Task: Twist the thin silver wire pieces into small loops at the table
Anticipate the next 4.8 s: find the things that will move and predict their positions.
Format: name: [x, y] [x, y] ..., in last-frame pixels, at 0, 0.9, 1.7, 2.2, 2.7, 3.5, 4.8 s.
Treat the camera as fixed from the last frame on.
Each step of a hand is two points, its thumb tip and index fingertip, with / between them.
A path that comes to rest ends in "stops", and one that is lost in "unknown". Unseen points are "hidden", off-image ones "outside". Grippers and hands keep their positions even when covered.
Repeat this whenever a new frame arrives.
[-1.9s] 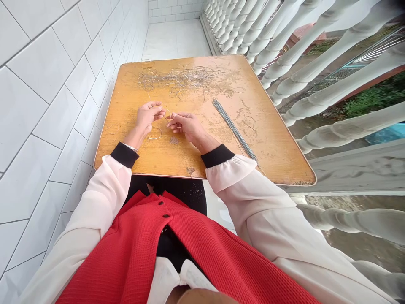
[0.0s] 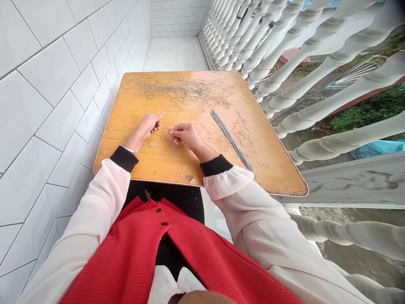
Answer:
thin bent silver wire: [165, 126] [168, 128] [175, 128] [174, 126] [166, 116] [159, 116] [164, 124]
left hand: [163, 112]/[159, 124] [170, 115]/[166, 128] [180, 128]/[171, 137] [171, 123]/[169, 130] [165, 111]/[165, 120] [157, 117]/[158, 118] [162, 136]/[164, 141]
right hand: [168, 133]/[171, 135] [169, 130]/[171, 134] [172, 122]/[176, 127] [177, 122]/[180, 127] [181, 123]/[178, 120] [179, 143]/[174, 145] [181, 139]/[179, 142]

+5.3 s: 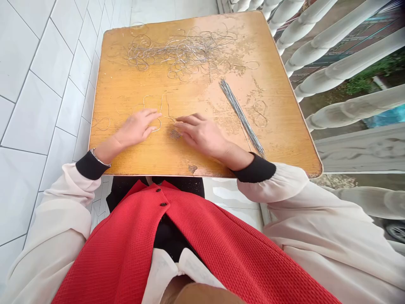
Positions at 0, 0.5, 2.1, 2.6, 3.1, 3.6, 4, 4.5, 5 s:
left hand: [152, 127]/[161, 116] [150, 138]/[157, 131] [156, 90]/[159, 88] [159, 126]/[166, 120] [158, 121]/[163, 120] [159, 116]/[167, 116] [161, 115]/[168, 116] [160, 114]/[166, 113] [151, 100]/[158, 96]
right hand: [181, 131]/[170, 128] [169, 148]/[160, 145] [174, 140]/[164, 132] [182, 132]/[171, 128] [177, 130]/[174, 135] [184, 130]/[174, 131] [185, 128]/[178, 131] [185, 127]/[177, 130] [228, 102]/[219, 102]

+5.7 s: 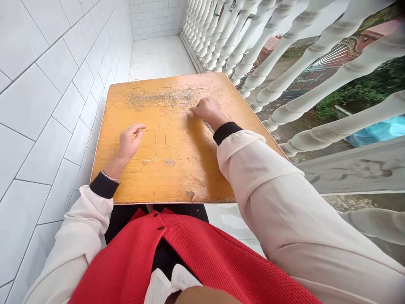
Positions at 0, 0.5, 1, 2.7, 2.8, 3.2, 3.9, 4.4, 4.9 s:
thin curved silver wire: [189, 110] hidden hidden hidden [167, 99] [159, 96] [151, 111] [156, 120] [162, 125]
left hand: [139, 133]/[146, 128] [141, 134]/[146, 131] [142, 137]/[148, 134] [152, 111]/[149, 102] [158, 105]/[155, 96] [142, 91]/[145, 97] [143, 93]/[149, 101] [140, 99]/[148, 104] [155, 106]/[159, 113]

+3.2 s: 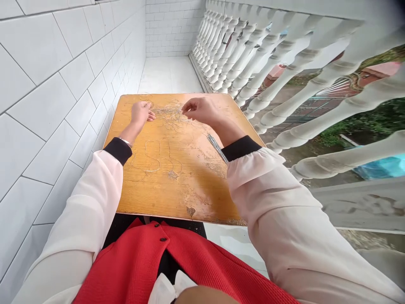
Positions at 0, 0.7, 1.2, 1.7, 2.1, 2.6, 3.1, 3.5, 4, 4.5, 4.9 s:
thin curved silver wire: [166, 110] [158, 123] [161, 131] [167, 137] [175, 144] [176, 147] [185, 149] [174, 144] [169, 151] stops
left hand: [150, 103]/[153, 108] [151, 106]/[156, 113] [148, 111]/[155, 116] [162, 119]/[165, 126] [175, 129]/[174, 130] [179, 141]/[177, 146] [188, 156]/[182, 159] [175, 136]/[172, 142] [172, 133]/[170, 143] [173, 137]/[172, 145] [170, 134]/[171, 141]
right hand: [183, 115]/[182, 113] [169, 123]/[171, 130] [178, 155]/[178, 159] [178, 159]/[180, 154] [172, 145]/[176, 152] [171, 146]/[176, 156] [184, 139]/[181, 141] [175, 143]/[174, 149] [168, 155]/[168, 159] [173, 153]/[170, 160] [169, 155]/[166, 159]

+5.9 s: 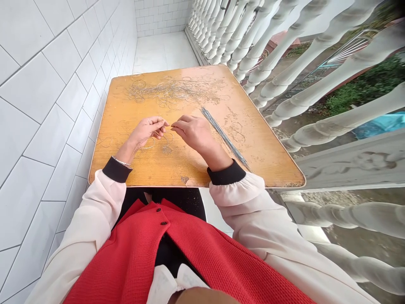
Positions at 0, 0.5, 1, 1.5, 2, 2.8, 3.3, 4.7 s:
left hand: [168, 120]/[167, 127] [168, 127]/[168, 124] [166, 129]/[166, 129] [162, 123]/[161, 124] [161, 120]/[160, 122] [159, 115]/[157, 118] [160, 122]/[159, 123] [170, 137]/[169, 138]
right hand: [172, 127]/[170, 131] [172, 128]/[170, 135] [170, 138]/[169, 142] [171, 130]/[169, 135] [177, 124]/[173, 128] [175, 123]/[173, 124] [176, 124]/[175, 124] [186, 115]/[179, 115]

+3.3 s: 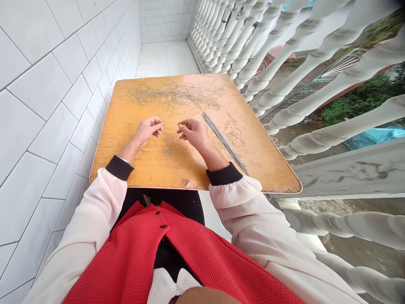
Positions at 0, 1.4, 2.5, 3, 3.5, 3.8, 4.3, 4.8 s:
thin curved silver wire: [171, 127] [179, 127] [180, 127] [179, 130] [172, 122] [168, 125] [166, 124] [163, 123]
left hand: [162, 124]/[162, 125] [172, 139]/[172, 140] [172, 139]/[171, 140] [175, 142]/[174, 140] [164, 121]/[161, 123] [162, 119]/[160, 122] [163, 121]/[159, 123] [159, 117]/[157, 120]
right hand: [178, 127]/[177, 127] [188, 119]/[182, 118] [189, 117]/[183, 118] [183, 118]/[177, 123] [178, 116]/[176, 124] [170, 126]/[173, 132] [169, 126]/[171, 131] [164, 126]/[167, 132]

